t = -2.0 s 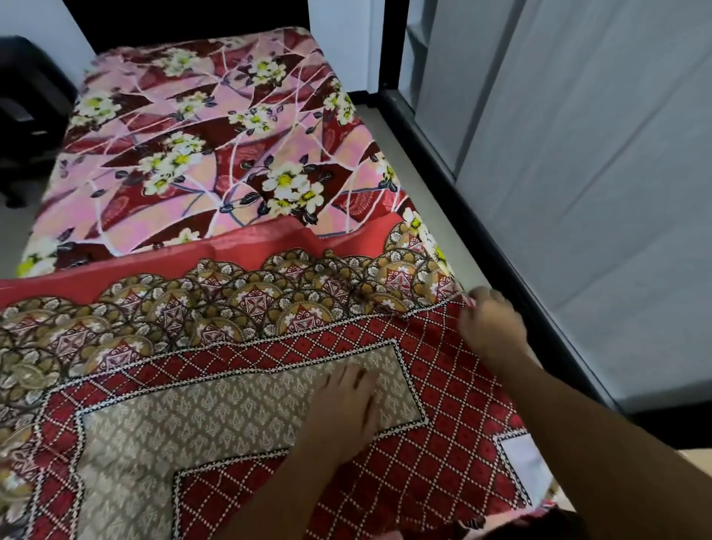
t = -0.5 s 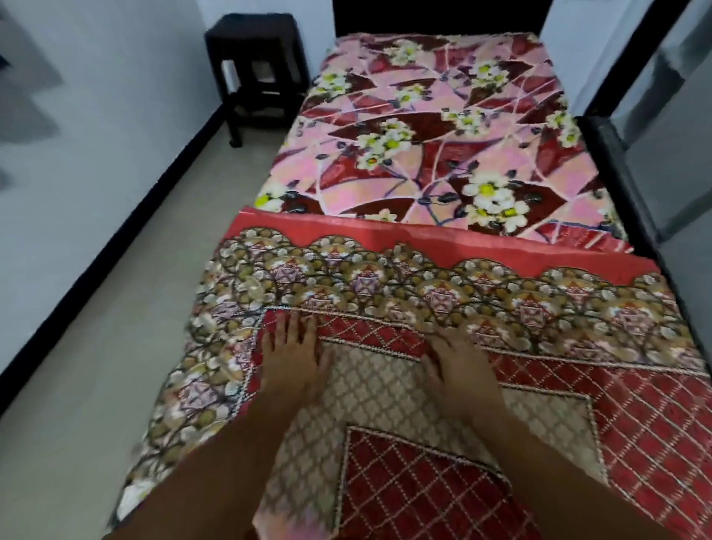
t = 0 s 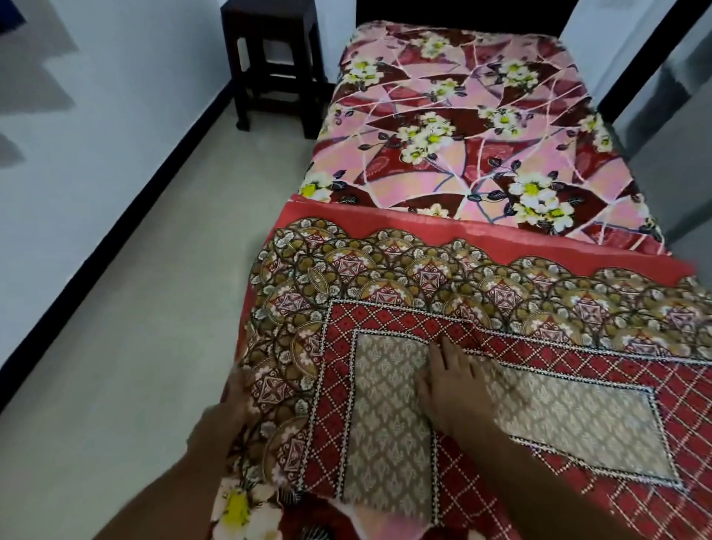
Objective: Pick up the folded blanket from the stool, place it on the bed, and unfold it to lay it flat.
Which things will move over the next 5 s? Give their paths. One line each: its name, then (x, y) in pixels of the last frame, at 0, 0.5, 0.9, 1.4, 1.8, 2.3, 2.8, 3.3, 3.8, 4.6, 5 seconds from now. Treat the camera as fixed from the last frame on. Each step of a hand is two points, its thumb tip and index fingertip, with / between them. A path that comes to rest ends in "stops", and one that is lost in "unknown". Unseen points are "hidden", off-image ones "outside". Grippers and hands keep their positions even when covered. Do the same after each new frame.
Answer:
red patterned blanket: (467, 373) (468, 385) (464, 390) (424, 402) (416, 403) (423, 399) (399, 395) (413, 403) (380, 367) (347, 330) (383, 331)
right hand: (419, 369)/(434, 341) (438, 414)/(455, 391) (355, 513)/(357, 478) outside/(317, 528) outside/(309, 534) (247, 508)/(257, 479) (251, 484)/(252, 460) (282, 424)/(283, 407) (294, 285)/(295, 281) (296, 211)/(298, 211) (297, 267)/(317, 248)

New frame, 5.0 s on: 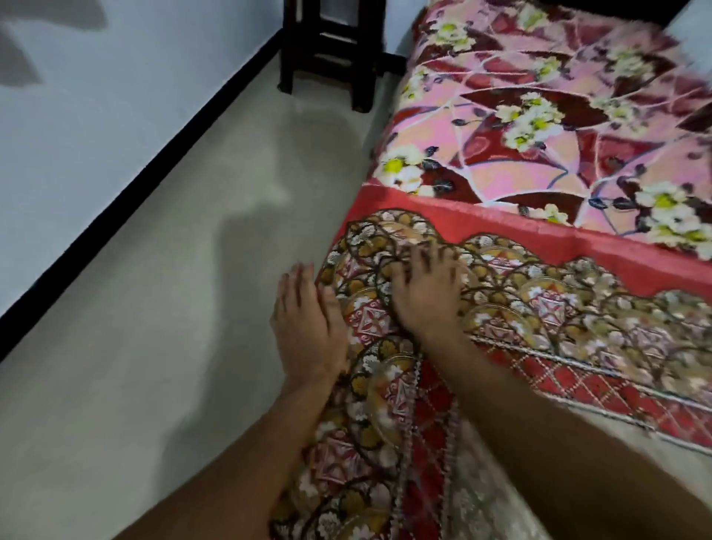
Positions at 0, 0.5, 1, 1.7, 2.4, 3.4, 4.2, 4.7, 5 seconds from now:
red patterned blanket: (523, 373) (602, 437) (703, 484) outside (692, 478) outside (674, 440) outside outside
left hand: (322, 287)/(305, 265) (586, 443)/(557, 386) outside outside outside outside outside outside outside
right hand: (393, 264)/(414, 242) (711, 459)/(708, 416) outside outside outside outside outside outside outside

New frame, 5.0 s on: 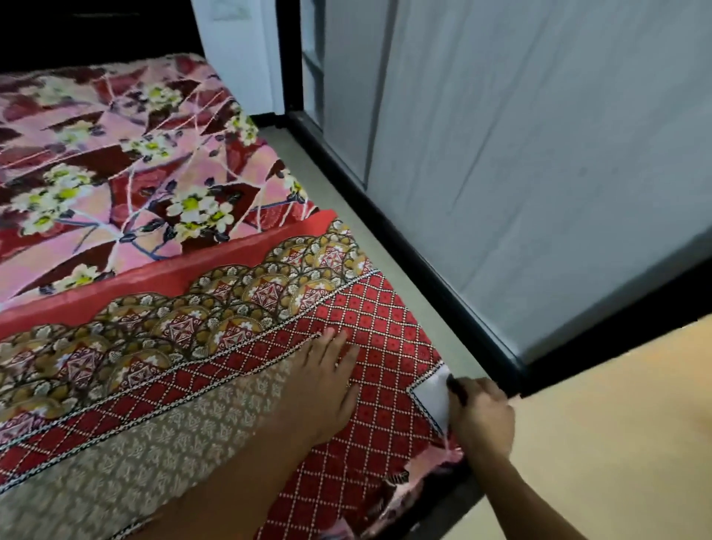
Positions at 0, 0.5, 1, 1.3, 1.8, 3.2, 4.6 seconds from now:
red patterned blanket: (211, 390) (234, 386) (268, 377) (258, 368) (199, 370) hidden hidden
left hand: (355, 383)/(350, 351) (418, 394)/(435, 366) (432, 388)/(442, 381) (417, 383)/(411, 358) (366, 334)/(371, 326) unknown
right hand: (452, 389)/(455, 389) (434, 399)/(434, 386) (447, 411)/(446, 366) (443, 401)/(445, 400) (396, 349)/(391, 343) unknown

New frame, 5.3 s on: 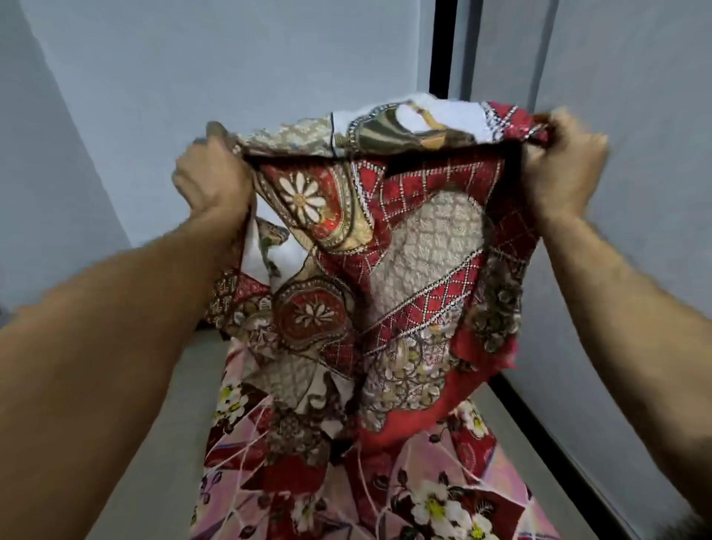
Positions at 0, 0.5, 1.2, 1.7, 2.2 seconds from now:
red patterned blanket: (367, 278) (373, 440) (355, 431) (343, 249) (345, 252)
left hand: (217, 154)/(214, 140) (262, 384)/(262, 396) (280, 377)/(293, 372) (259, 173)/(265, 158) (230, 216)/(231, 201)
right hand: (532, 135)/(539, 124) (448, 409)/(447, 399) (423, 396)/(416, 395) (441, 173)/(443, 147) (460, 220)/(465, 202)

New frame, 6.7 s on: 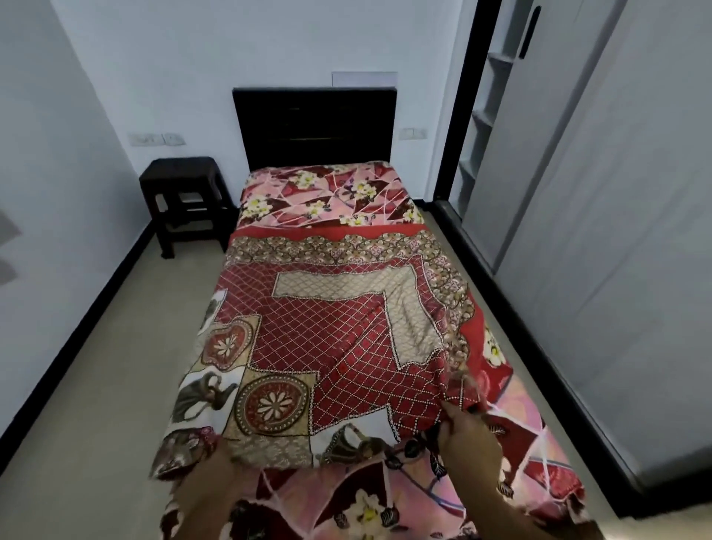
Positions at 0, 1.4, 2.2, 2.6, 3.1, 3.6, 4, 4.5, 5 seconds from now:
red patterned blanket: (328, 334) (350, 349) (376, 359) (385, 359) (363, 361) (337, 367) (337, 370) (322, 373) (296, 386)
left hand: (245, 456)/(226, 447) (460, 465)/(463, 424) (478, 506)/(483, 496) (486, 481)/(480, 482) (345, 497)/(332, 481) (254, 498)/(272, 470) outside (184, 470)/(171, 497) (125, 513)/(131, 522)
right hand: (446, 418)/(441, 396) (542, 447)/(543, 434) (605, 505)/(604, 496) (560, 439)/(564, 416) (362, 506)/(356, 489) (360, 520)/(351, 505) outside/(359, 538) (262, 525)/(268, 515) outside/(205, 535)

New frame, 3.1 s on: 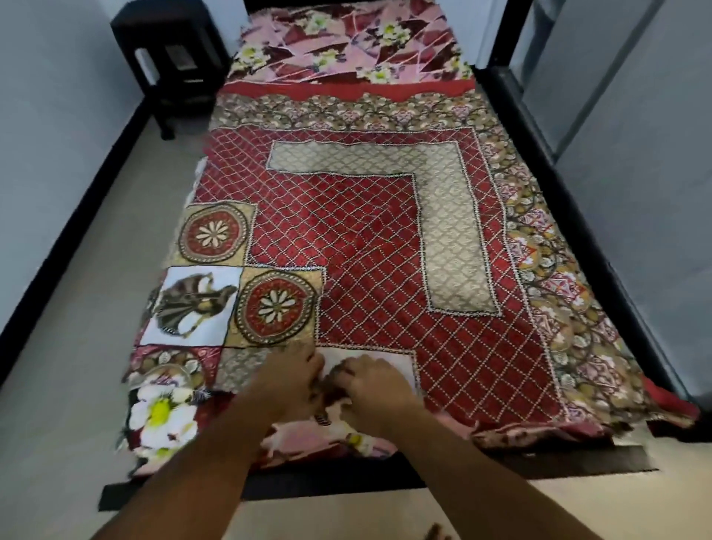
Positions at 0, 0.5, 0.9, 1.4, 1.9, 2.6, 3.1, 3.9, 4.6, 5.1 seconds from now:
red patterned blanket: (362, 234) (327, 240) (329, 246) (304, 245) (264, 256) (293, 253) (298, 248) (351, 244) (353, 250) (365, 248)
left hand: (327, 390)/(314, 371) (224, 381)/(246, 354) (226, 461)/(240, 432) (144, 345)/(140, 370) (72, 382)/(85, 391) (102, 399)/(115, 415) (194, 345)/(186, 327) (360, 362)/(352, 324) (360, 397)/(354, 348) (506, 381)/(505, 334)
right hand: (347, 402)/(342, 383) (345, 416)/(335, 399) (357, 466)/(344, 433) (223, 409)/(233, 400) (175, 431)/(164, 413) (183, 462)/(166, 443) (296, 375)/(304, 367) (561, 388)/(555, 407) (584, 397)/(600, 426) (618, 347)/(641, 384)

